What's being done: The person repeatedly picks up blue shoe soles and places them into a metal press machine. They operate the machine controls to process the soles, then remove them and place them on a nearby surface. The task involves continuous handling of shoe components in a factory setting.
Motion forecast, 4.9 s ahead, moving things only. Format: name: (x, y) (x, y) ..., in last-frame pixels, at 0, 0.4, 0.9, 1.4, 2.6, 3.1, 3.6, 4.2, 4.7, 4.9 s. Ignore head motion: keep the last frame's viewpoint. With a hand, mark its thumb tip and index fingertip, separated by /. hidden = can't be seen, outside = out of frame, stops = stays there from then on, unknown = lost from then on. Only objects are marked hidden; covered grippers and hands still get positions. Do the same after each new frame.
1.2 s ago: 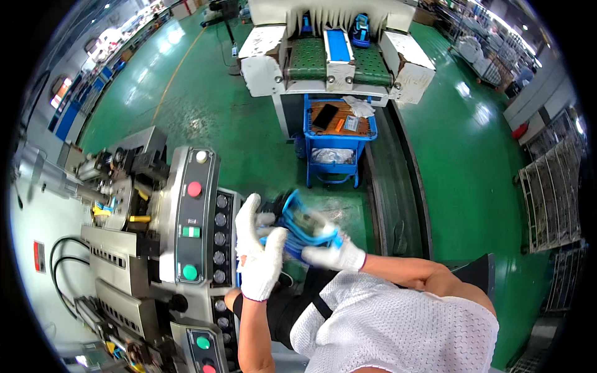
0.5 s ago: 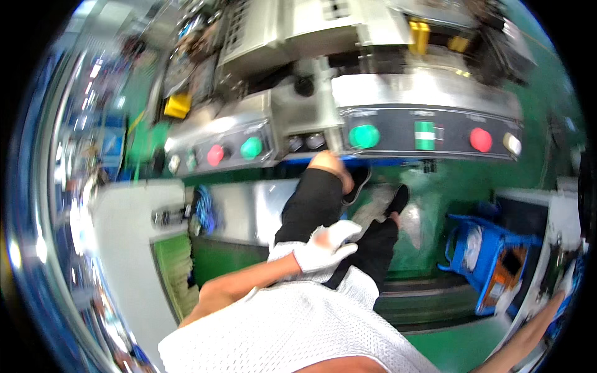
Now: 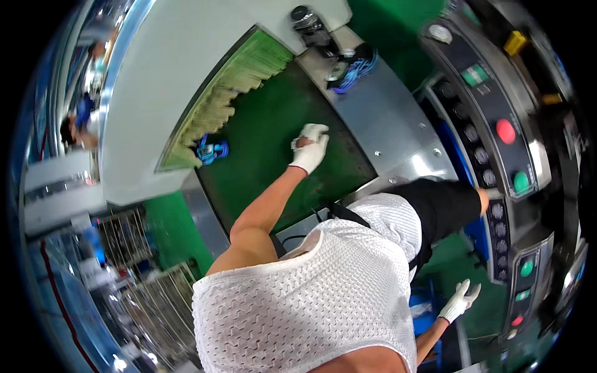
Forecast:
black and blue sneaker: (211, 150) (210, 152) (248, 142) (369, 130) (456, 305) (544, 314) (575, 240) hidden hidden hidden
black and blue sneaker: hidden hidden hidden hidden (572, 226) (515, 277) (480, 216) (463, 221) (455, 315) (418, 360)
left hand: (324, 137)/(324, 130) (207, 152)/(193, 154) (250, 150)/(248, 149) (392, 152)/(394, 143) unknown
right hand: (470, 282)/(479, 285) (489, 248)/(504, 240) (485, 232)/(500, 226) (390, 180)/(408, 146) (430, 311)/(423, 308) (531, 320)/(526, 323) (573, 229)/(573, 242) (506, 223)/(529, 236) (422, 296)/(445, 326) (413, 333)/(407, 363)

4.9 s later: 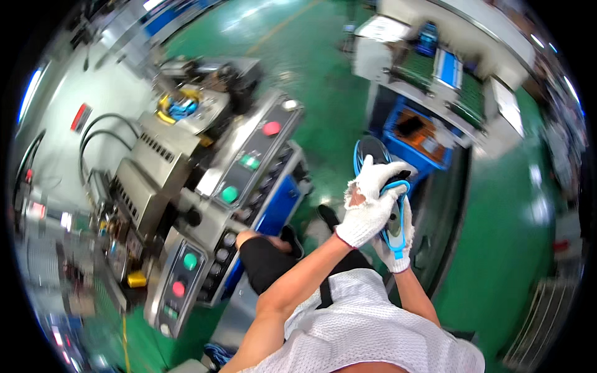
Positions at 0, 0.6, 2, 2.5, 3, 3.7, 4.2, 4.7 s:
black and blue sneaker: (384, 193) (479, 91) hidden hidden hidden hidden hidden hidden
black and blue sneaker: hidden hidden outside outside (254, 365) (255, 246) (268, 227) (123, 248)
black and blue sneaker: hidden hidden hidden hidden hidden (124, 237) (101, 260) (215, 351)
left hand: (399, 190)/(401, 168) (342, 248)/(344, 242) outside outside (253, 365)/(250, 364) (126, 226)/(113, 235) (104, 243)/(91, 249) (235, 352)/(222, 354)
right hand: (367, 226)/(401, 193) (473, 92)/(487, 102) (301, 185)/(293, 174) (283, 217)/(270, 205) (275, 360)/(257, 353) (278, 257)/(273, 241) (293, 233)/(293, 224) (120, 246)/(119, 241)

